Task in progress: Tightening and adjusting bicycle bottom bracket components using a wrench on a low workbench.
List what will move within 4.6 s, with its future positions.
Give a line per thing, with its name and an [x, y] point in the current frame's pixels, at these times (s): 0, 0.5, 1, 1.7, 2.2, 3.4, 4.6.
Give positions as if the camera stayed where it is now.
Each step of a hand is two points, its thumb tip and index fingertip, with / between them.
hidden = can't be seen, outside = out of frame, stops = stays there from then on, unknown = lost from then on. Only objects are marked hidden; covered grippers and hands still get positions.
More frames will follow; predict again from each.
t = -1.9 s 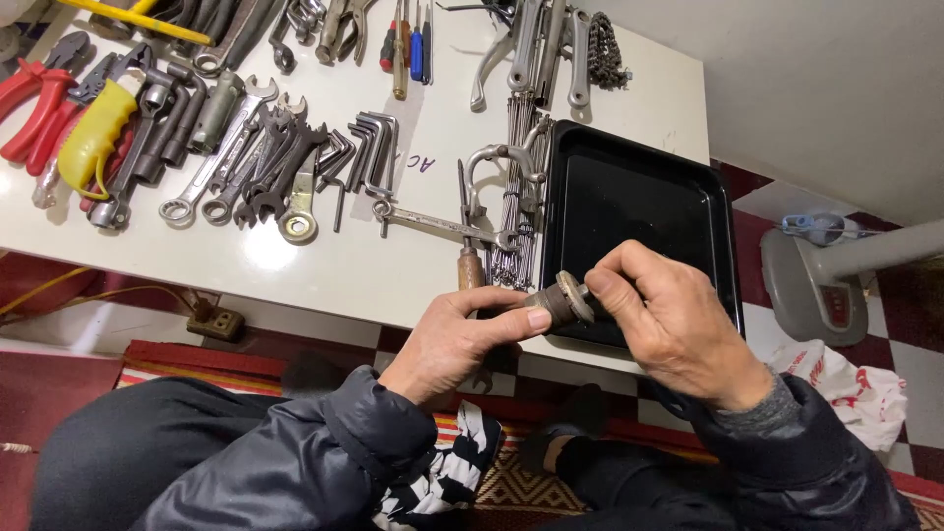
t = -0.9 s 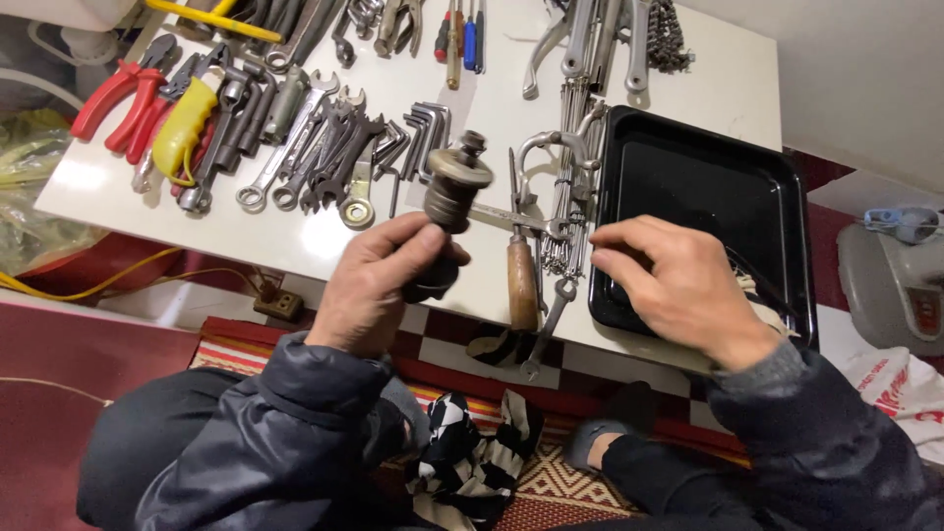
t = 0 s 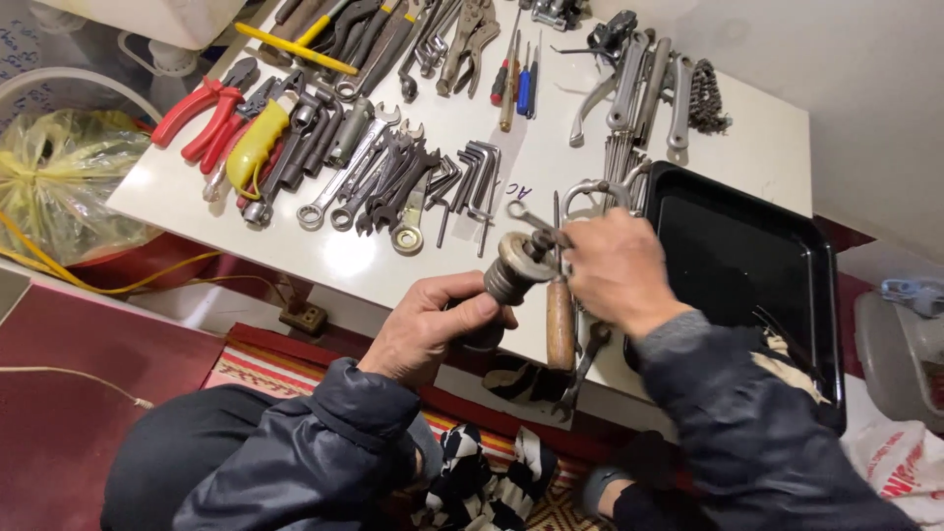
bicycle bottom bracket axle assembly: [504, 288] [550, 302] [552, 296] [548, 320] [540, 264] [562, 342] [548, 281]
silver combination wrench: [561, 240] [713, 284] [720, 276] [686, 289] [656, 333] [721, 318] [696, 332]
left hand: [496, 300]/[510, 300] [542, 314]/[550, 339] [538, 313]/[549, 327] [531, 337]/[551, 346] [531, 274]/[528, 263] [553, 354]/[557, 371] [541, 298]/[536, 285]
right hand: [574, 260]/[570, 240] [679, 298]/[655, 259] [667, 286]/[636, 267] [669, 302]/[629, 285] [635, 295]/[611, 320] [666, 311]/[646, 325] [677, 292]/[635, 303]

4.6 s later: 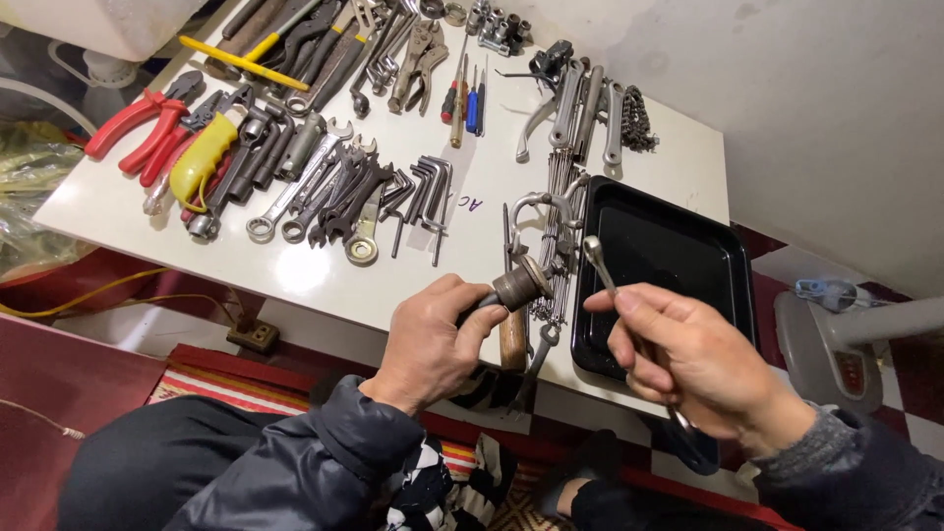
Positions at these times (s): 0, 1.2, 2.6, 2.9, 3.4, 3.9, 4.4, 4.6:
bicycle bottom bracket axle assembly: [504, 292] [518, 314] [500, 337] [508, 345] [520, 354] [514, 357] [488, 318] [467, 318]
silver combination wrench: [634, 332] [634, 348] [561, 421] [649, 459] [671, 456] [663, 442] [563, 314] [454, 275]
gray open-end wrench: [534, 369] [534, 369] [546, 386] [585, 416] [607, 414] [594, 414] [504, 364] [386, 280]
left hand: [498, 309]/[494, 296] [512, 322]/[513, 339] [496, 330]/[521, 313] [504, 345]/[528, 334] [517, 361]/[534, 336] [512, 362]/[527, 337] [480, 318]/[503, 291] [464, 317]/[483, 287]
right hand: [619, 297]/[584, 310] [607, 313]/[576, 327] [539, 416]/[532, 406] [620, 457]/[590, 439] [642, 441]/[606, 435] [631, 447]/[596, 445] [527, 329]/[535, 338] [442, 344]/[440, 288]

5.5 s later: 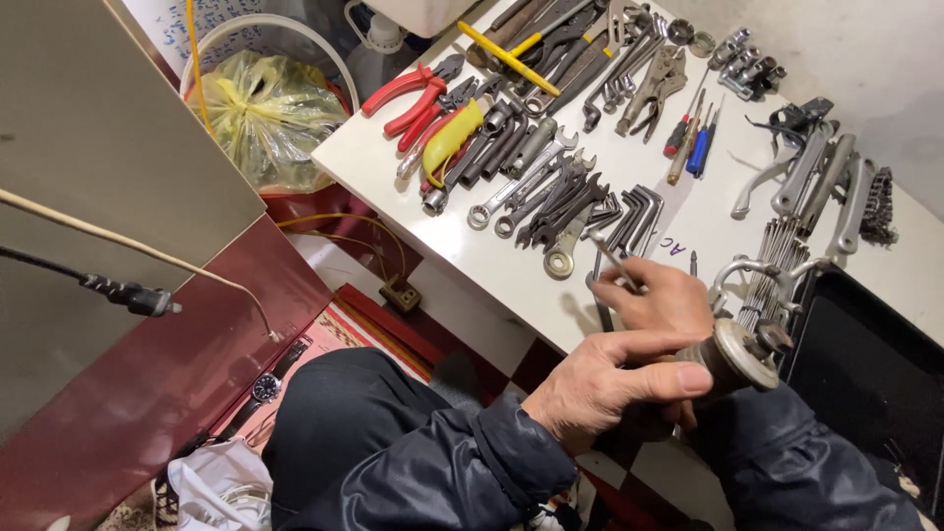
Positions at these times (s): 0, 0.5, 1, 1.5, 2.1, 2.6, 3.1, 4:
bicycle bottom bracket axle assembly: [701, 372] [634, 313] [601, 297] [608, 292] [620, 306] [645, 323] [697, 352] [726, 354]
silver combination wrench: [622, 271] [531, 239] [508, 237] [595, 179] [890, 263] [824, 495] [813, 510] [884, 527]
gray open-end wrench: [603, 310] [617, 320] [632, 330] [647, 341] stops
dark combination wrench: [537, 195] [548, 194] [561, 193] [577, 192] [734, 238] [697, 381] [752, 405] [789, 419]
left hand: [700, 374]/[713, 349] [631, 318]/[641, 329] [593, 284]/[622, 285] [601, 280]/[623, 278] [615, 286]/[623, 303] [710, 347]/[671, 334] [759, 395]/[726, 370] [743, 368]/[734, 333]
right hand: [595, 285]/[597, 289] [524, 250]/[512, 227] [506, 239]/[515, 234] [576, 197]/[577, 193] [825, 252]/[834, 275] [758, 502]/[778, 520] [783, 459]/[763, 415] [833, 479]/[818, 448]

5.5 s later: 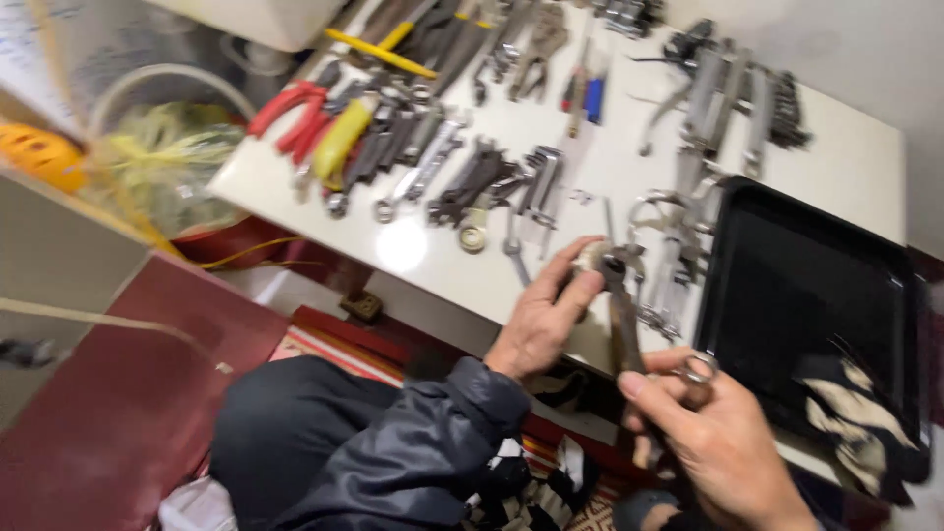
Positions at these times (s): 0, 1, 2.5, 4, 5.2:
bicycle bottom bracket axle assembly: [590, 273] [577, 267] [552, 277] [541, 272] [571, 276]
silver combination wrench: [681, 406] [718, 401] [534, 202] [530, 176] [811, 354]
dark combination wrench: [627, 336] [654, 327] [522, 192] [512, 207] [512, 207]
dark open-end cone wrench: hidden hidden hidden [498, 176] [730, 338]
left hand: [593, 275]/[599, 241] [579, 284]/[591, 233] [556, 278]/[579, 248] [546, 274]/[569, 247] [583, 291]/[596, 235]
right hand: [628, 379]/[639, 374] [651, 367]/[653, 348] [508, 202]/[522, 198] [497, 179]/[491, 165] [748, 368]/[747, 371]

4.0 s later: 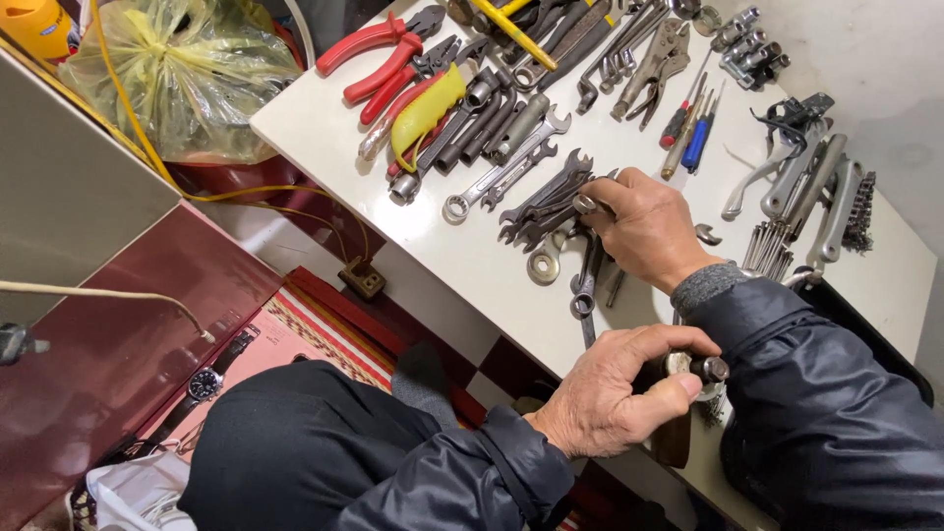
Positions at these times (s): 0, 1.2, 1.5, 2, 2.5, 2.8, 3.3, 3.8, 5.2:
bicycle bottom bracket axle assembly: [676, 370] [709, 385] [717, 392] [716, 393] [713, 389] [720, 384] [721, 377] [718, 381] [700, 369]
silver combination wrench: [627, 218] [908, 519] [866, 518] [837, 526] [810, 524] [794, 516] [786, 509] [806, 530] [823, 416]
dark open-end cone wrench: [590, 207] [813, 468] [764, 458] [745, 453] [730, 455] [721, 454] [716, 453] [696, 461] [654, 457]
left hand: [691, 381]/[716, 351] [733, 415]/[743, 343] [737, 419]/[748, 351] [740, 424]/[751, 354] [740, 420]/[749, 356] [759, 424]/[748, 358] [759, 409]/[737, 337] [745, 414]/[736, 342] [740, 404]/[719, 346]
right hand: [587, 209]/[585, 191] [829, 509]/[822, 508] [792, 508]/[786, 501] [760, 497]/[752, 479] [732, 494]/[736, 482] [718, 483]/[713, 467] [702, 474]/[717, 468] [767, 448]/[728, 425] [767, 403]/[747, 366]

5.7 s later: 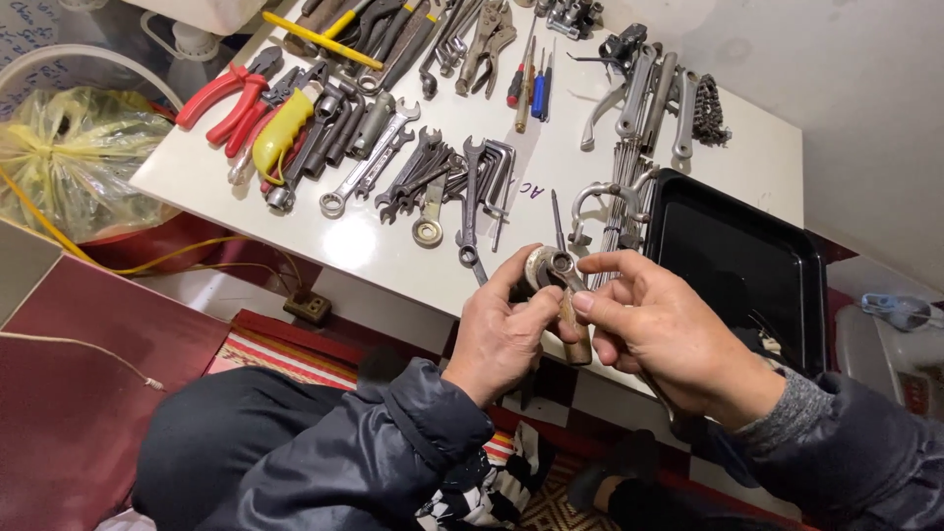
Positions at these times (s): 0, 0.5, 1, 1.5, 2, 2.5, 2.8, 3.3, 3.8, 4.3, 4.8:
bicycle bottom bracket axle assembly: [537, 273] [528, 271] [536, 286] [538, 286] [531, 269] [539, 286] [539, 292] [552, 281] [542, 281] stops
silver combination wrench: [619, 339] [598, 363] [632, 286] [625, 277] [618, 322] [621, 320] [626, 321] [644, 301] [630, 295] [634, 292] [632, 281]
dark open-end cone wrench: [528, 361] [525, 364] [517, 353] [497, 362] [522, 361] [529, 370] [516, 375] [465, 310] [439, 274] [437, 238] [440, 201]
left hand: [560, 289]/[547, 246] [545, 286]/[543, 249] [552, 305]/[562, 265] [547, 305]/[564, 269] [552, 288]/[541, 243] [560, 304]/[567, 262] [556, 317]/[544, 251] [488, 274]/[490, 246] [458, 261]/[462, 236] [443, 234]/[442, 211] [458, 212]/[457, 190]
right hand: [576, 296]/[579, 269] [566, 310]/[563, 290] [599, 281]/[578, 277] [591, 280]/[585, 290] [569, 282]/[564, 274] [561, 280]/[554, 267] [563, 284]/[566, 273] [593, 258]/[591, 257] [574, 258]/[582, 263] [580, 255]/[589, 265] [576, 249]/[585, 260]

